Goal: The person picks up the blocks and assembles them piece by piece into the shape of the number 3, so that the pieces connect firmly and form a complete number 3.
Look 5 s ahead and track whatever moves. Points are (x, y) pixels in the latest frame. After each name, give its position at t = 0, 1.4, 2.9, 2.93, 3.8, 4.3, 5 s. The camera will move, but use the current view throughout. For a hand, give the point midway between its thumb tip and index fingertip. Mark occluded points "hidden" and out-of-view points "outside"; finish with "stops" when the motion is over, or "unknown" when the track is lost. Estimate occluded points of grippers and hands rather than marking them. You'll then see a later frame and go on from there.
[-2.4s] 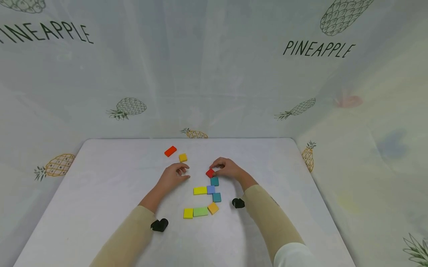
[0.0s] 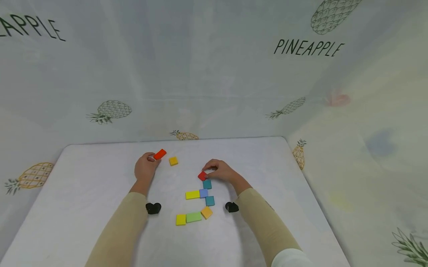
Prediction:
red-orange rectangular block: (160, 154) (177, 161) (191, 174) stops
left hand: (155, 159) (173, 164) (187, 177) (187, 177) (187, 177) (187, 176) (175, 168)
right hand: (203, 175) (203, 179) (204, 184) stops

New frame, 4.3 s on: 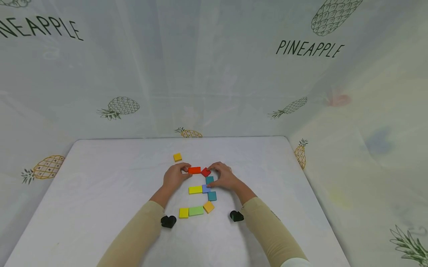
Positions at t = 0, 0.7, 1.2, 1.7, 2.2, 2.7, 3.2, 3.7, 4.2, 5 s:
yellow square block: (177, 157) (177, 157) (177, 157) (178, 157) (178, 158) (179, 160) (180, 160) (183, 164) (184, 169) (184, 171)
left hand: (190, 172) (179, 164) (175, 162) (174, 160) (174, 160) (174, 162) (176, 162) (180, 167) (180, 172) (180, 174)

